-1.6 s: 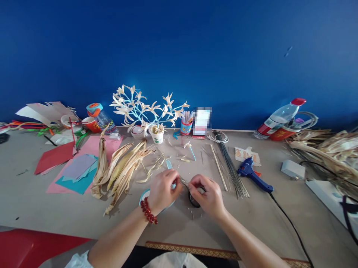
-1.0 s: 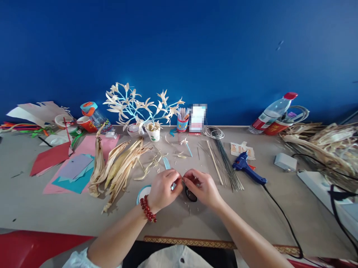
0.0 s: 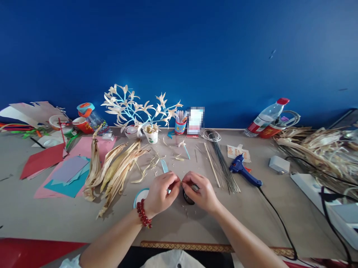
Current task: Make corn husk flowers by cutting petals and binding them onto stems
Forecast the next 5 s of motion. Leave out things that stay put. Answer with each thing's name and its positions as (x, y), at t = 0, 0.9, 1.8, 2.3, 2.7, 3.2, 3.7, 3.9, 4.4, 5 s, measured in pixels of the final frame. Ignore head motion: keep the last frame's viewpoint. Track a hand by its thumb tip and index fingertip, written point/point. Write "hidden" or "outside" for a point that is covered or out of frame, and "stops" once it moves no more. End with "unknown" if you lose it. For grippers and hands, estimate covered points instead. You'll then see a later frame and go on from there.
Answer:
right hand: (185, 183)/(186, 187) (184, 183)/(184, 187) (187, 183)/(188, 191) (185, 183)/(185, 186) (191, 177)/(191, 181) (184, 182)/(184, 187) stops

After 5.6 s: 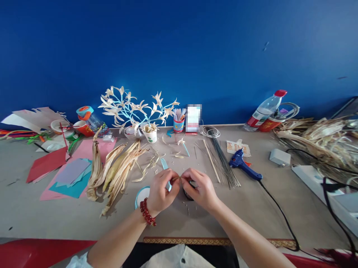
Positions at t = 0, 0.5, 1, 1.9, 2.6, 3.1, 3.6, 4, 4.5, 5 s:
left hand: (177, 179)/(178, 184) (175, 176)/(177, 181) (177, 177)/(178, 180) (171, 174)/(172, 180) (174, 176)/(176, 183) (176, 178)/(177, 183) (177, 180)/(178, 183) (172, 174)/(174, 179) (178, 179)/(177, 186) (177, 178)/(177, 183)
right hand: (184, 179)/(184, 183) (189, 177)/(188, 182) (188, 177)/(188, 183) (189, 176)/(189, 181) (193, 171)/(192, 176) (187, 177)/(186, 181) (184, 178)/(184, 182) (189, 174)/(188, 179) (185, 177)/(185, 182) (183, 179)/(184, 182)

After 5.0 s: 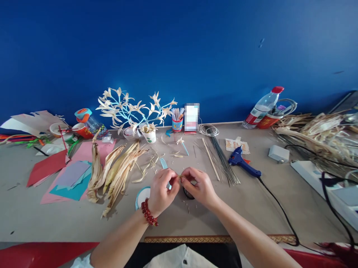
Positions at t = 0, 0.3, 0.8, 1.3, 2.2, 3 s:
narrow corn husk strip: (180, 178) (182, 175) (181, 177) (182, 177) (183, 175) (183, 186)
left hand: (176, 178)/(176, 183) (174, 176)/(175, 182) (173, 176)/(174, 181) (176, 177)/(176, 183) (173, 177)/(181, 171) (178, 179)/(174, 183)
right hand: (183, 178)/(184, 181) (191, 172)/(190, 174) (189, 176)/(189, 181) (188, 174)/(189, 179) (185, 177)/(186, 179) (186, 183)/(188, 185)

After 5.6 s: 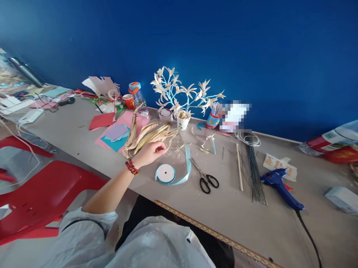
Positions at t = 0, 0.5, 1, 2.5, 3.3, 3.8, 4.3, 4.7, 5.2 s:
narrow corn husk strip: (169, 145) (165, 150) (189, 169) (200, 169) (205, 170) stops
left hand: (166, 151)/(165, 153) (161, 155)/(160, 154) (186, 177)/(184, 178) (194, 179)/(190, 180) (199, 182)/(194, 181) (203, 170)/(196, 174) (202, 167)/(198, 174) (207, 172)/(205, 179) (205, 173)/(201, 175)

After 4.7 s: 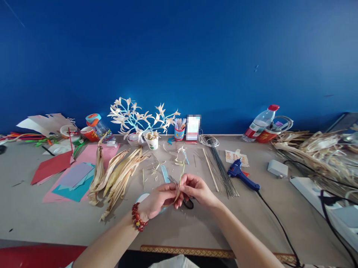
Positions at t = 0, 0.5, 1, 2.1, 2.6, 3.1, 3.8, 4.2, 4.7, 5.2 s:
narrow corn husk strip: (180, 185) (180, 185) (180, 182) (152, 167) hidden hidden hidden hidden hidden hidden
small corn husk petal: hidden hidden hidden hidden hidden hidden hidden hidden (160, 136) (177, 162)
left hand: (182, 190)/(182, 197) (180, 190)/(178, 194) (182, 190)/(178, 192) (153, 178)/(155, 178) (119, 178)/(118, 180) (119, 177)/(121, 179) (131, 181)/(130, 182) (140, 181)/(142, 178) (144, 181)/(148, 178) (169, 172)/(169, 164)
right hand: (180, 186)/(182, 188) (181, 185)/(183, 185) (180, 183)/(183, 184) (188, 193)/(189, 190) (184, 189)/(186, 188) (180, 186)/(181, 188) (169, 195)/(167, 193) (170, 149)/(171, 147) (159, 130)/(159, 131) (184, 154)/(185, 153)

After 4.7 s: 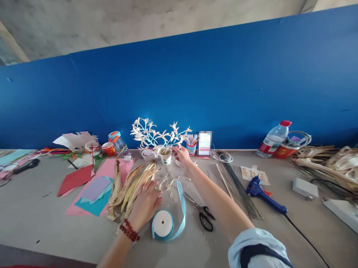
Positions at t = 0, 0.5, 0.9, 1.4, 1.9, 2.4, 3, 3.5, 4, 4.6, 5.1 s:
small corn husk petal: (173, 151) (192, 178) (190, 178) (200, 178) (201, 180) (195, 180) (173, 149) (171, 150) (172, 151) (188, 157) (168, 150)
left hand: (160, 196)/(164, 193) (186, 188)/(185, 180) (187, 183)/(185, 184) (182, 174)/(182, 177) (180, 169)/(179, 171) (163, 153)/(162, 151) (162, 150)/(162, 149) (161, 150)/(162, 149) (161, 150)/(162, 149) (161, 149)/(161, 149) (163, 151)/(165, 150)
right hand: (173, 145)/(172, 146) (199, 170)/(200, 169) (194, 174)/(196, 174) (200, 172)/(203, 176) (203, 180)/(204, 184) (198, 179)/(199, 183) (172, 145)/(172, 144) (172, 147)/(172, 147) (171, 146)/(171, 149) (190, 157)/(192, 156) (170, 147)/(170, 148)

